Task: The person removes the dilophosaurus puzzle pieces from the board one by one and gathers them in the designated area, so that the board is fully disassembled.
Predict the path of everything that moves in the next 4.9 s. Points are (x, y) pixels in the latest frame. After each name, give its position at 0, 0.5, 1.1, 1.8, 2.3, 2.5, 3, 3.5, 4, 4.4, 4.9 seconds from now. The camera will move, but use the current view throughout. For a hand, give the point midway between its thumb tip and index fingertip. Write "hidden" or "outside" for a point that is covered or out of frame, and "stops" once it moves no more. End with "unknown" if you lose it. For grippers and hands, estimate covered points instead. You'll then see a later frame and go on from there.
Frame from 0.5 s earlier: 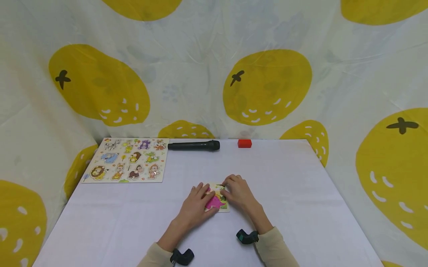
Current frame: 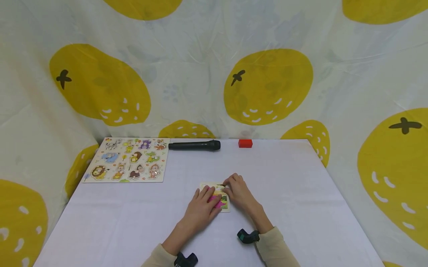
cream corner puzzle piece with dark leaves: (223, 188) (223, 188) (223, 187) (223, 188) (222, 187) (222, 187) (222, 187) (231, 177) (243, 167) (247, 163) (248, 162)
right hand: (227, 188) (226, 189) (227, 188) (227, 187) (228, 186) (228, 186) (226, 187) (236, 174) (249, 165) (254, 161) (256, 161)

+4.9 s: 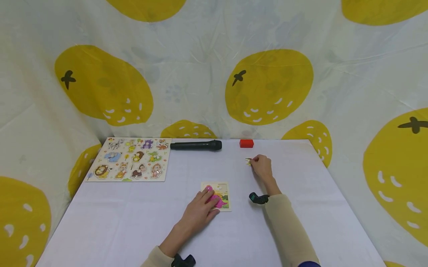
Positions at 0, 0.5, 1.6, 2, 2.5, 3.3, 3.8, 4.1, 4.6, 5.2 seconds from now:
cream puzzle piece with pink tip: (215, 188) (215, 188) (215, 188) (216, 187) (216, 186) (218, 181) (230, 168) (234, 164) (237, 163) (237, 161)
right hand: (257, 161) (254, 162) (227, 185) (224, 189) (224, 187) (226, 180) (238, 167) (243, 163) stops

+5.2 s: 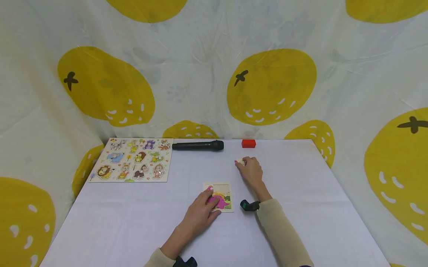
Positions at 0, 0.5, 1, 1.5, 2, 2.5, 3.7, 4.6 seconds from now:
pink dinosaur head puzzle piece: (209, 187) (209, 187) (209, 187) (209, 187) (210, 189) (210, 189) (221, 171) (228, 164)
right hand: (244, 163) (243, 164) (231, 174) (218, 188) (216, 193) (217, 192) (228, 171) (233, 165)

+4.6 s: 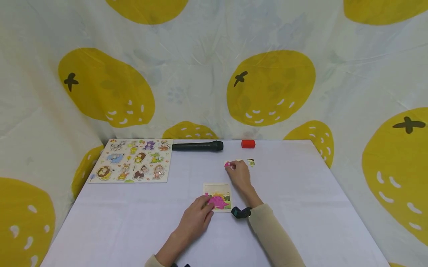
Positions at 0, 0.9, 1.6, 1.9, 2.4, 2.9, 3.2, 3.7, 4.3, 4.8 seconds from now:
green and yellow puzzle piece: (227, 198) (227, 198) (227, 198) (227, 198) (227, 197) (227, 197) (227, 196) (230, 186) (246, 176) (250, 172)
right hand: (233, 166) (232, 167) (230, 188) (231, 195) (231, 196) (232, 195) (233, 195) (239, 185) (254, 173) (259, 170)

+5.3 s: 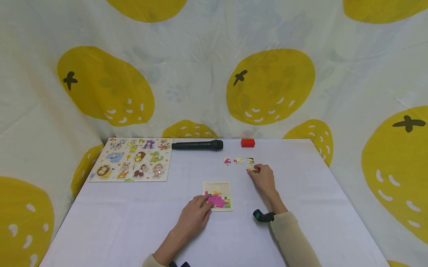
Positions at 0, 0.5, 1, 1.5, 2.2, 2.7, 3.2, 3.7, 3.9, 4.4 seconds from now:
pink and yellow puzzle piece: (217, 197) (217, 197) (217, 197) (217, 197) (217, 196) (217, 195) (220, 190) (231, 178) (235, 176) (241, 171)
right hand: (256, 170) (254, 168) (236, 178) (224, 192) (223, 195) (222, 196) (225, 190) (236, 179) (240, 176) (248, 171)

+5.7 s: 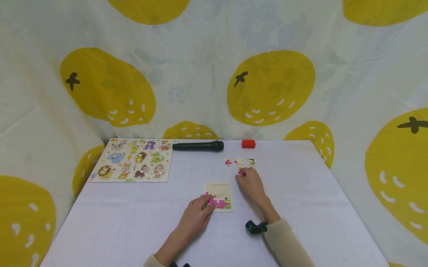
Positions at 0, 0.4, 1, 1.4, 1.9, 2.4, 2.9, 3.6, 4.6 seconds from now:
pink and green puzzle piece: (209, 196) (209, 196) (209, 196) (210, 196) (210, 196) (210, 195) (216, 185) (228, 174) (229, 172)
right hand: (242, 175) (229, 182) (216, 195) (216, 195) (216, 196) (217, 194) (224, 185) (235, 173) (235, 173)

